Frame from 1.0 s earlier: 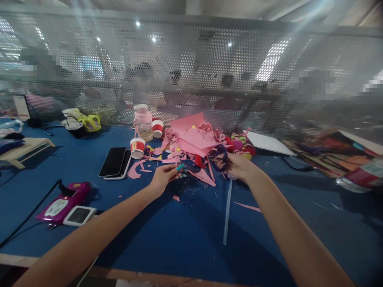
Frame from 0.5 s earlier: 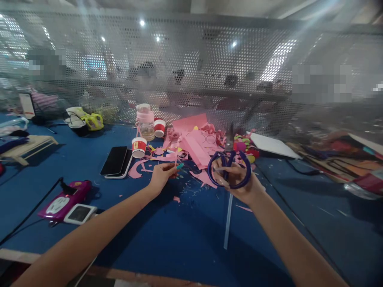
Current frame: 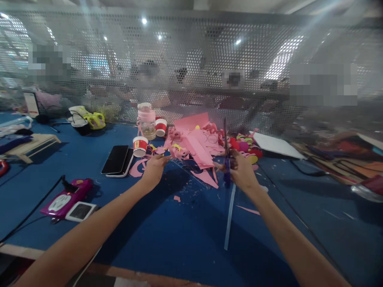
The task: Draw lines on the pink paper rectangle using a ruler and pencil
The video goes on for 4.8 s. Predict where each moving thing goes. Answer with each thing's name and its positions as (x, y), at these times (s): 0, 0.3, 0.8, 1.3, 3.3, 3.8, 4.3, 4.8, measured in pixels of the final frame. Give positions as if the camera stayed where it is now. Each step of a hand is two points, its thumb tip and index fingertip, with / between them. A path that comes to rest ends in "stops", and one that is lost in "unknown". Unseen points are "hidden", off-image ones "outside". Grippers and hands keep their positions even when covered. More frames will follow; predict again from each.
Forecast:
dark blue-handled scissors: (227, 158) (210, 167) (206, 169) (206, 172) (219, 167) (216, 166) (221, 166) (221, 166)
small pink paper craft on a stick: (173, 152) (176, 157) (177, 159) (178, 162) (178, 157) (182, 163) (171, 156) (173, 156)
left hand: (166, 159)/(171, 160) (161, 160)/(171, 158) (166, 162)/(171, 161) (167, 165)/(173, 162) (182, 167)/(178, 168) (188, 176)/(184, 175) (171, 157)/(168, 160) (162, 152)/(162, 155)
right hand: (216, 160)/(222, 158) (210, 171)/(218, 164) (207, 176)/(215, 169) (205, 178)/(213, 169) (215, 165)/(219, 171) (213, 168)/(219, 166) (187, 162)/(185, 157) (157, 152)/(157, 147)

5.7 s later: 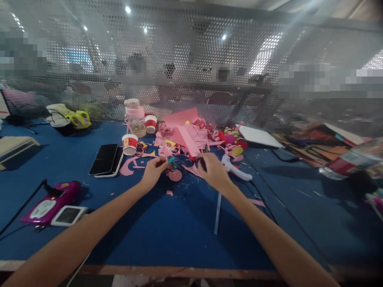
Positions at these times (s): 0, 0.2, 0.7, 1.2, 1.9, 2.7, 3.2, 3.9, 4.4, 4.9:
white hot glue gun: (232, 167) (232, 167) (228, 166) (211, 164) (199, 172) (199, 172) (200, 172) (221, 160) (223, 165) (223, 165)
small pink paper craft on a stick: (167, 151) (173, 155) (173, 155) (161, 151) (167, 155) (167, 156) (167, 156) (165, 152) (180, 163) (179, 158)
left hand: (173, 162)/(168, 164) (178, 168)/(174, 171) (177, 169)/(173, 170) (168, 159)/(164, 161) (169, 164)/(167, 166) (168, 164)/(168, 166) (168, 165)/(167, 166) (168, 162)/(167, 164) (177, 172)/(176, 176) (178, 188)/(173, 160)
right hand: (198, 165)/(196, 157) (218, 167)/(228, 157) (225, 173)/(227, 166) (210, 166)/(206, 172) (194, 174)/(198, 180) (193, 174)/(197, 178) (195, 174)/(197, 177) (225, 165)/(227, 157) (181, 174)/(182, 165) (177, 158)/(183, 165)

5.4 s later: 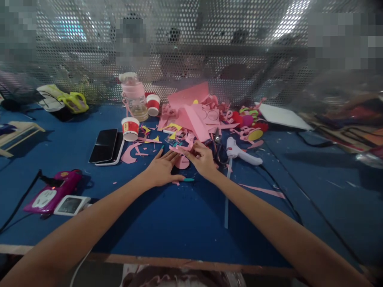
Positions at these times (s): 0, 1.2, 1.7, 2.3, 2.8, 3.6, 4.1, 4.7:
left hand: (187, 178)/(182, 154) (185, 176)/(182, 155) (181, 170)/(181, 156) stops
right hand: (181, 150)/(191, 159) (183, 151)/(186, 159) (180, 151)/(180, 157) (182, 152)/(176, 151) stops

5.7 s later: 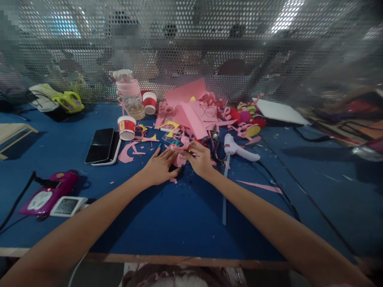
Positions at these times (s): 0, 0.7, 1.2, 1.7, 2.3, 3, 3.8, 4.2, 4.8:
right hand: (180, 150)/(176, 153) (178, 149)/(181, 156) (177, 150)/(178, 149) (175, 153)/(179, 144) (175, 153)/(183, 143) (175, 153)/(184, 145) (176, 152)/(184, 148) stops

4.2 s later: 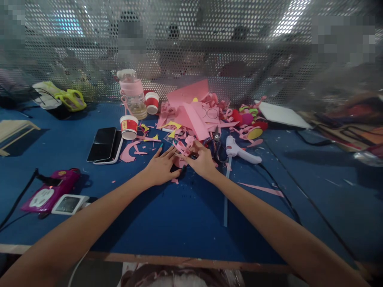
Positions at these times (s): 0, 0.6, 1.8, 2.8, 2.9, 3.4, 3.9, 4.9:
small pink paper craft on a stick: (186, 146) (187, 145) (186, 145) (200, 139) (200, 138) (198, 140) (197, 140) (197, 143)
pink paper circle: (181, 161) (181, 161) (181, 161) (186, 150) (185, 151) (185, 152) (185, 153) (183, 154)
left hand: (180, 170)/(180, 155) (180, 170)/(181, 155) (180, 170)/(180, 154) (167, 148)/(178, 144) (168, 149)/(180, 145) (169, 149)/(179, 145) (169, 148)/(181, 144) (168, 143)/(180, 145)
right hand: (178, 154)/(185, 148) (178, 153)/(186, 149) (179, 153)/(185, 150) (189, 144)/(198, 141) (188, 145)/(198, 143) (187, 146)/(197, 144) (186, 147)/(198, 145) (183, 150)/(196, 146)

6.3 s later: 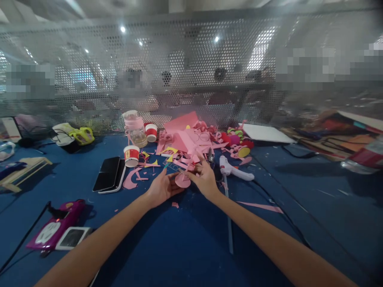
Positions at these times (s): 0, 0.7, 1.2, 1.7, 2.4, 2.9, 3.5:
left hand: (167, 167)/(181, 172) (166, 165)/(183, 174) (164, 164)/(182, 173) (164, 165)/(182, 173) (177, 173)/(182, 175) (180, 187)/(179, 183) (182, 186)/(178, 185)
right hand: (182, 171)/(191, 154) (183, 171)/(192, 153) (183, 173)/(188, 156) (184, 172)/(192, 166) (186, 168)/(196, 156) (181, 176)/(191, 162) (179, 180)/(189, 168)

